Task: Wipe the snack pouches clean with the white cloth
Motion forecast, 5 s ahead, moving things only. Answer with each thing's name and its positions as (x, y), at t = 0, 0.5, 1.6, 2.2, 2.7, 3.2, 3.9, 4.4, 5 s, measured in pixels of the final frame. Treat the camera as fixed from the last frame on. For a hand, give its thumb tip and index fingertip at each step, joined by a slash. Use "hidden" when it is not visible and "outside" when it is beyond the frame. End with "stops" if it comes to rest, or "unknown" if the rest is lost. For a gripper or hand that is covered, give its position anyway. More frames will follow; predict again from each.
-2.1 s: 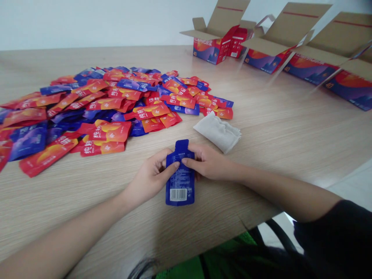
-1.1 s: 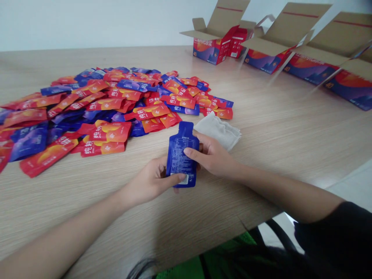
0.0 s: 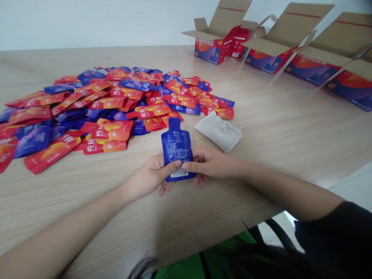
blue snack pouch: (178, 153) (180, 165) (189, 197) (188, 183) (185, 176) (184, 170) (182, 168) (182, 165) (180, 163)
left hand: (187, 165)/(173, 187) (188, 166)/(184, 183) (182, 161)/(173, 182) (184, 165)/(181, 177) (185, 164)/(177, 178) (186, 165)/(177, 186) (185, 165)/(180, 181) (184, 162)/(175, 184) (184, 161)/(178, 181)
right hand: (181, 171)/(184, 171) (181, 164)/(190, 176) (178, 162)/(195, 172) (180, 161)/(190, 169) (180, 162)/(182, 171) (181, 162)/(183, 169) (182, 163)/(184, 169) (174, 180)/(174, 187) (178, 186)/(176, 186)

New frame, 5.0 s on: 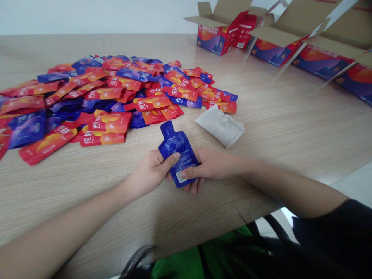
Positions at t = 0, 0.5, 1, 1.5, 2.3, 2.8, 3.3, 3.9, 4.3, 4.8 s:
blue snack pouch: (179, 157) (180, 157) (182, 155) (183, 148) (186, 147) (188, 148) (187, 144) (187, 148) (182, 150) (184, 144)
white cloth: (220, 126) (220, 126) (220, 126) (220, 126) (220, 126) (217, 122) (176, 153) (196, 133) (191, 138) (184, 141)
left hand: (183, 154)/(176, 175) (183, 150)/(173, 169) (180, 148)/(172, 165) (181, 161)/(176, 139) (163, 144)/(159, 147) (179, 171)/(178, 152) (184, 185)/(178, 169) (183, 185)/(179, 162) (181, 187)/(174, 160) (182, 184)/(178, 161)
right hand: (176, 179)/(175, 180) (181, 181)/(175, 178) (188, 177)/(185, 175) (204, 136)/(189, 133) (200, 145)/(192, 138) (207, 129)/(201, 115) (177, 159)/(168, 143) (184, 149)/(178, 132) (185, 149)/(178, 134) (181, 152)/(172, 136)

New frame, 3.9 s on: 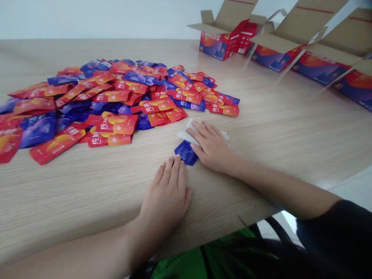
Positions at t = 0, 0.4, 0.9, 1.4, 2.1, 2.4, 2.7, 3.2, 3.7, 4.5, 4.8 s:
white cloth: (202, 136) (196, 140) (190, 144) (201, 132) (198, 133) (202, 129) (200, 129) (192, 137) (190, 136) (196, 132) (200, 130)
right hand: (188, 151)/(182, 135) (189, 151)/(182, 136) (185, 154)/(176, 138) (185, 148)/(180, 133) (181, 150)/(176, 134) (185, 145)/(180, 130) (184, 146)/(179, 131) (182, 150)/(175, 134) (180, 152)/(174, 136) (185, 150)/(179, 133) (187, 146)/(183, 131)

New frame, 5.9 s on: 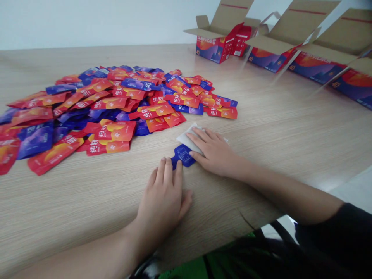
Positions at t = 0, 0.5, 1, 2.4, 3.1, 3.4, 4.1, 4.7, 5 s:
white cloth: (201, 140) (203, 136) (194, 140) (196, 136) (193, 138) (183, 145) (182, 149) (197, 138) (191, 143)
right hand: (190, 153)/(187, 134) (188, 150)/(187, 132) (184, 156)/(179, 139) (185, 153)/(181, 136) (185, 153)/(180, 137) (182, 157)/(177, 140) (181, 161)/(176, 142) (187, 154)/(186, 134) (187, 159)/(183, 139)

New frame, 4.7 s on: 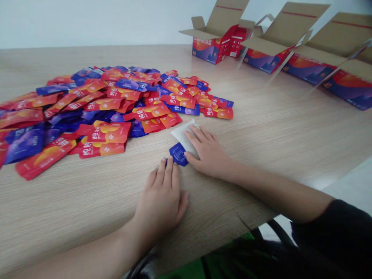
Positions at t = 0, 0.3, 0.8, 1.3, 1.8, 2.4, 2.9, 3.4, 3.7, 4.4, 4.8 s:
white cloth: (194, 139) (188, 144) (185, 145) (182, 147) (182, 147) (190, 142) (196, 137) (197, 136) (187, 147) (197, 137) (195, 141)
right hand: (184, 155)/(183, 135) (184, 161)/(180, 140) (184, 162)/(178, 142) (181, 163)/(175, 146) (181, 164)/(174, 147) (187, 156)/(182, 140) (189, 151)/(186, 135) (189, 149)/(187, 134) (184, 157)/(180, 142) (188, 152)/(189, 134) (189, 149)/(187, 135)

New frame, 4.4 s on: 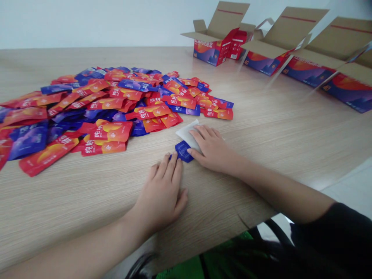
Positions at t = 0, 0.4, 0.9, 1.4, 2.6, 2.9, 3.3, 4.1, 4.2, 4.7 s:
white cloth: (197, 137) (195, 141) (195, 141) (198, 138) (185, 149) (196, 140) (199, 137) (194, 142) (198, 138) (198, 140)
right hand: (188, 152)/(189, 134) (189, 149)/(187, 135) (189, 153)/(187, 136) (190, 152)/(188, 135) (184, 162)/(178, 145) (189, 153)/(185, 138) (192, 151)/(189, 135) stops

